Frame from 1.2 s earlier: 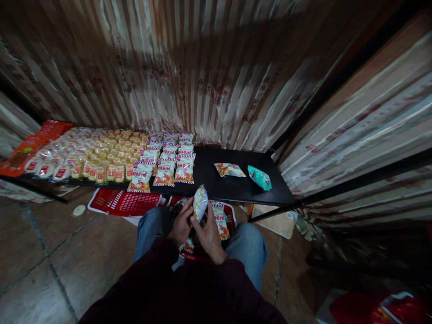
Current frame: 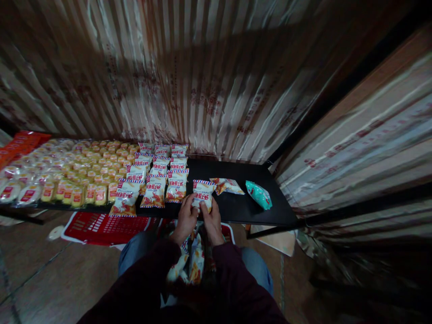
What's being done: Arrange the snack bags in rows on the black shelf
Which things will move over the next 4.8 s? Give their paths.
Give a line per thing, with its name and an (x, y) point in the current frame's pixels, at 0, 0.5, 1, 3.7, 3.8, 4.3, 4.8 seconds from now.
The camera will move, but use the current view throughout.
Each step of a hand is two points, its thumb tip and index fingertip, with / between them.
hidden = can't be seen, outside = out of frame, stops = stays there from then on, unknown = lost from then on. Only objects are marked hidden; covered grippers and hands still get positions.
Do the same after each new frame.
white and orange snack bag: (203, 195) (204, 177) (206, 164) (193, 158) stops
white and orange snack bag: (228, 186) (228, 186) (228, 186) (228, 186) (233, 186) (221, 200) (205, 219)
left hand: (195, 208)/(198, 194) (200, 185)/(202, 176) (206, 170)/(206, 163) (207, 169)/(209, 169) unknown
right hand: (204, 202)/(209, 194) (206, 183)/(209, 177) (206, 171)/(213, 165) unknown

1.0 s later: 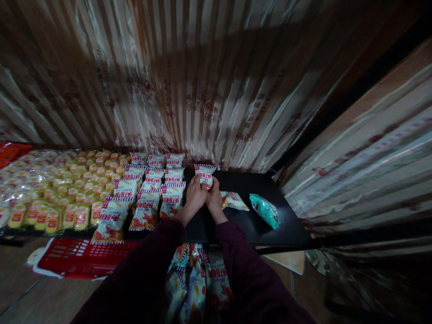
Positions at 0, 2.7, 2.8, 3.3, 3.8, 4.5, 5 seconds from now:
white and orange snack bag: (204, 176) (190, 169) stops
white and orange snack bag: (232, 201) (232, 201) (234, 201) (222, 219) (204, 246) (194, 251) (190, 255)

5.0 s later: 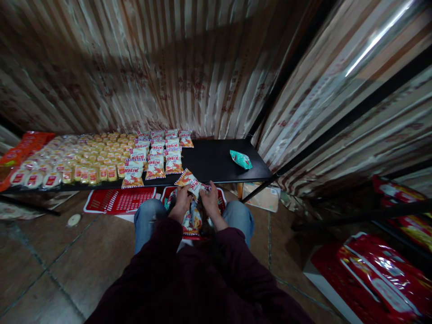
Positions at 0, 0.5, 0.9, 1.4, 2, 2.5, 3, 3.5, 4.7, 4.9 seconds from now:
white and orange snack bag: (191, 184) (194, 186) (195, 185) (197, 187) (197, 185) (199, 186) (200, 185) (196, 183) (185, 186) (185, 187)
left hand: (193, 186)/(189, 182) (191, 184)/(189, 183) (190, 189)/(187, 187) (198, 197)/(193, 189) (199, 194)/(190, 189) (194, 191)/(193, 190) (193, 194)/(188, 189) (193, 191)/(192, 187) (192, 202)/(186, 194) (192, 203)/(186, 195)
right hand: (202, 190)/(208, 181) (201, 189)/(210, 183) (206, 185)/(212, 179) (210, 178)/(215, 177) (204, 185)/(203, 184) (204, 182)/(204, 183) (205, 182)/(206, 180) (204, 180)/(200, 179) (197, 190)/(196, 188) (198, 192)/(198, 185)

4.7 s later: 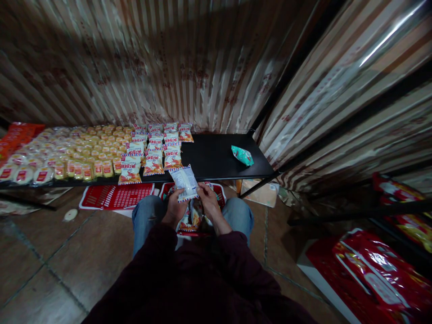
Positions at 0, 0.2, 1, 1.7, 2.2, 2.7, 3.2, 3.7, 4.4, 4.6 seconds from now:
white and orange snack bag: (184, 183) (184, 183) (190, 182) (198, 180) (201, 177) (201, 173) (201, 165) (199, 155) (196, 145) (194, 142)
left hand: (191, 199)/(186, 191) (192, 200)/(186, 192) (186, 185)/(193, 181) (189, 186)/(193, 180) (193, 184)/(195, 179) (192, 181)/(194, 175) (195, 174)/(194, 168) (192, 165)/(194, 159) (195, 160)/(194, 151) (196, 158)/(195, 148)
right hand: (197, 188)/(196, 184) (199, 189)/(199, 182) (197, 186)/(199, 177) (193, 188)/(201, 176) (200, 181)/(203, 174) (205, 173)/(206, 170) (208, 165)/(207, 164) (205, 155)/(204, 156) (202, 146)/(202, 147) (200, 142)/(200, 143)

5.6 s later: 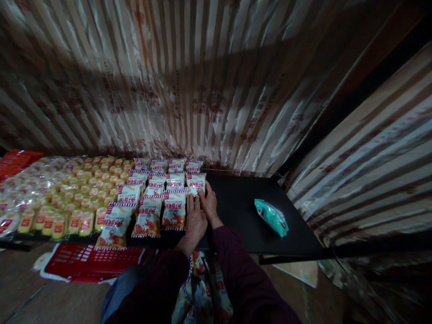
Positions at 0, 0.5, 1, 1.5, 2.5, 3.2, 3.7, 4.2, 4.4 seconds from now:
white and orange snack bag: hidden hidden hidden hidden (187, 290) (188, 301) (193, 304) stops
left hand: (200, 213)/(199, 196) (201, 215)/(199, 196) (204, 238)/(207, 221) (202, 275)/(208, 252) unknown
right hand: (200, 190)/(204, 182) (199, 190)/(205, 183) (206, 211)/(206, 204) (207, 252)/(200, 242) (192, 318)/(192, 286) (200, 304)/(200, 276) (202, 298)/(203, 269) (204, 298)/(197, 280) (204, 299)/(198, 281)

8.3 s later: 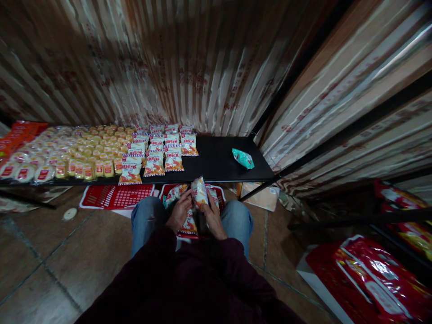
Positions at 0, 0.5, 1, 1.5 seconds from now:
white and orange snack bag: (199, 193) (200, 195) (199, 192) (200, 181)
left hand: (193, 199)/(192, 191) (199, 204)/(194, 189) (199, 201)/(196, 186) (196, 192)/(195, 178)
right hand: (204, 204)/(205, 191) (207, 202)/(207, 192) (205, 197)/(203, 191) (204, 188)/(204, 182)

